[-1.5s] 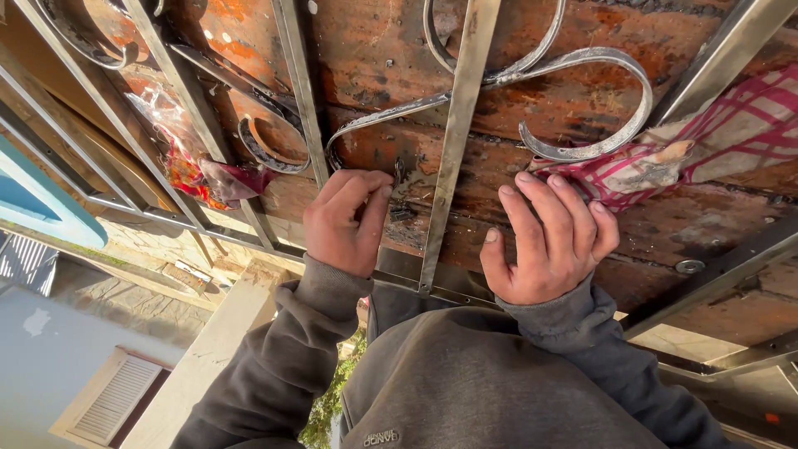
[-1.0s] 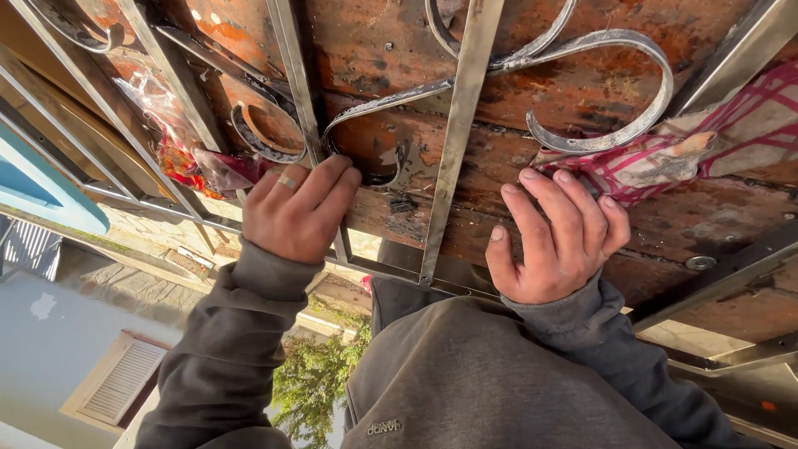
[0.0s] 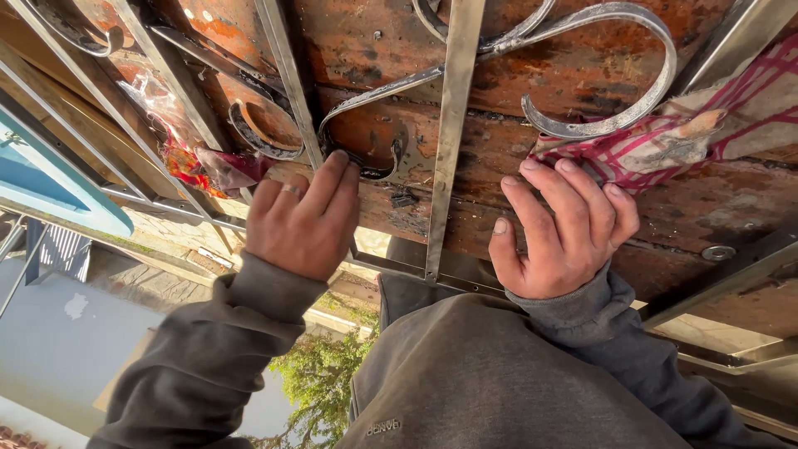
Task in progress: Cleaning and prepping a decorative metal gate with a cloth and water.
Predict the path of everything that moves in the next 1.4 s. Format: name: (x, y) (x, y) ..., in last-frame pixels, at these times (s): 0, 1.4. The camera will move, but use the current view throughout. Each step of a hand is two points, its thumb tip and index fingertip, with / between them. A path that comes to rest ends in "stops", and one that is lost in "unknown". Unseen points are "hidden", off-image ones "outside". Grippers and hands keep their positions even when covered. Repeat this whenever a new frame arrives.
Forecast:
small dark piece of sandpaper: (353, 161) (333, 177)
left hand: (344, 200)/(361, 168) (293, 188)/(325, 170)
right hand: (506, 219)/(511, 184) (497, 215)/(530, 172)

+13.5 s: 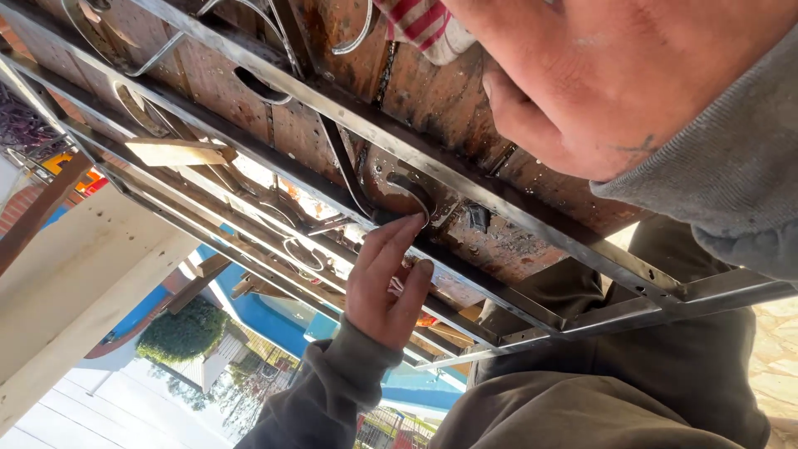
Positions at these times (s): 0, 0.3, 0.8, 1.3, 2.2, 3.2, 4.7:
small dark piece of sandpaper: hidden hidden (427, 210) (422, 215) (391, 215) hidden hidden
left hand: (421, 264)/(414, 219) (373, 242)/(391, 221) (413, 218)/(416, 208) (415, 227)/(414, 213) (401, 231)/(385, 218) (451, 326)/(421, 312) (450, 325)/(444, 317)
right hand: (546, 63)/outside (554, 95)/(498, 9) (559, 111)/(505, 28) (551, 123)/(487, 33) (524, 207)/(486, 117) (431, 248)/(421, 232) (400, 281)/(411, 239)

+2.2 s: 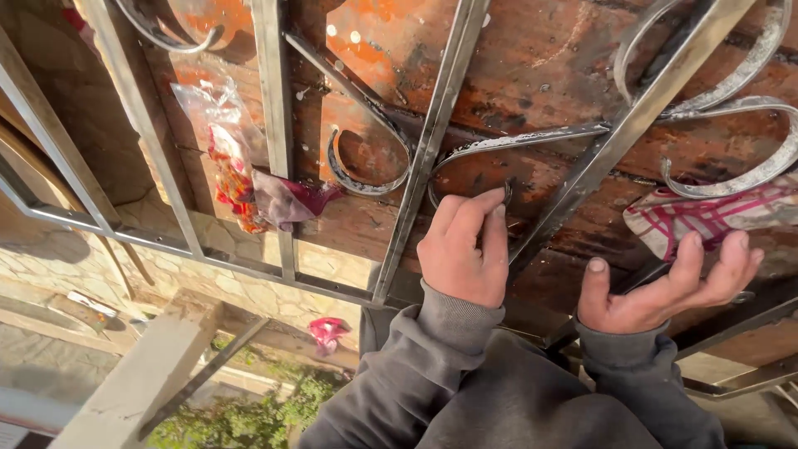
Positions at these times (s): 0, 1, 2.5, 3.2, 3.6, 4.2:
small dark piece of sandpaper: (507, 191) hidden hidden hidden hidden (467, 179)
left hand: (499, 213)/(502, 190) (350, 268)/(320, 244) (333, 261)/(335, 252) stops
right hand: (602, 262)/(696, 232) (478, 228)/(459, 195) (412, 242)/(414, 178) (439, 240)/(421, 182) (430, 198)/(414, 175) (468, 189)/(467, 175)

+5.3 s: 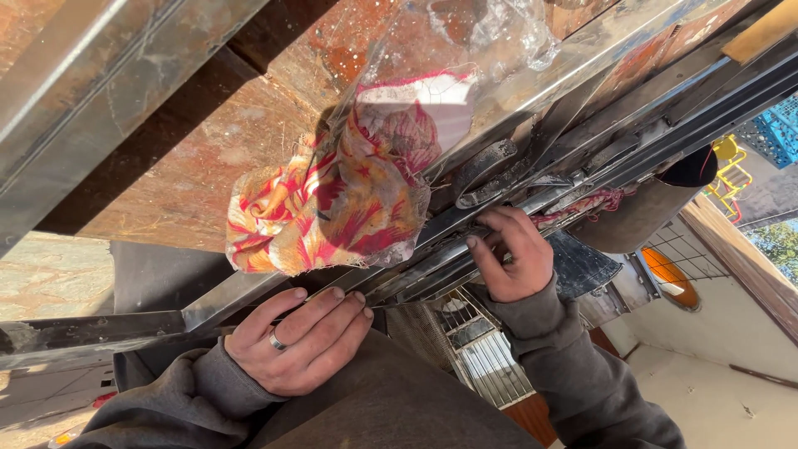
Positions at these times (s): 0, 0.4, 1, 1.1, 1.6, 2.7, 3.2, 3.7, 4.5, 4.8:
small dark piece of sandpaper: (478, 229) (479, 232) (488, 236) (487, 237) (490, 236) hidden hidden hidden (491, 220) (497, 219)
left hand: (348, 325)/(363, 313) (346, 329)/(360, 317) (342, 312)/(356, 305) (348, 312)/(358, 304) (350, 308)/(353, 299) (344, 330)/(358, 315) (340, 343)/(353, 323) (345, 338)/(358, 319) (348, 336)/(360, 320) (341, 334)/(352, 323)
right hand: (477, 237)/(480, 220) (487, 239)/(485, 225) (505, 242)/(498, 234) (500, 246)/(494, 236) (510, 250)/(499, 239) (497, 251)/(481, 220) (493, 256)/(487, 212) (485, 281)/(492, 225) (500, 237)/(495, 219) (516, 235)/(510, 221)

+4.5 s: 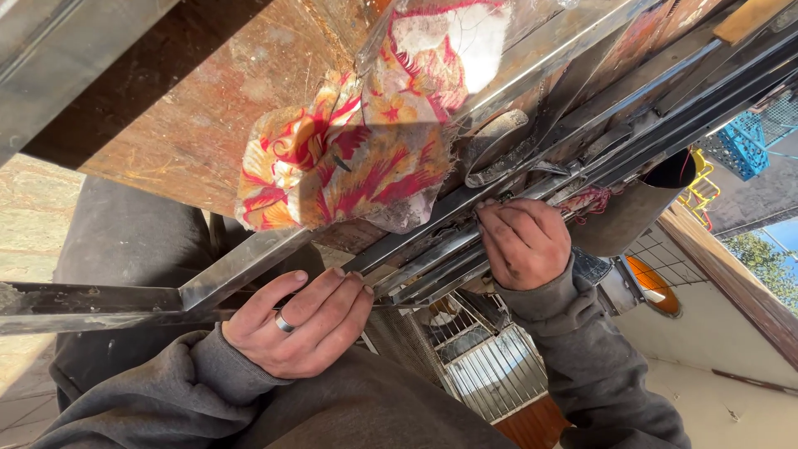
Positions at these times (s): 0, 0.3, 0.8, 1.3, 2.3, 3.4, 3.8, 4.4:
small dark piece of sandpaper: (481, 206) (487, 204) (506, 213) (504, 208) (502, 222) (500, 268) (524, 276) hidden
left hand: (350, 304)/(362, 290) (344, 301)/(354, 292) (339, 290)/(353, 285) (353, 280)/(357, 269) (342, 286)/(348, 282) (419, 344)/(439, 326) (542, 296)/(572, 283) (541, 242)/(557, 227)
right hand: (489, 222)/(485, 204) (504, 220)/(498, 205) (534, 230)/(517, 214) (524, 227)/(506, 211) (534, 239)/(508, 219) (497, 278)/(510, 264) (499, 296)/(495, 270) (500, 274)/(511, 263)

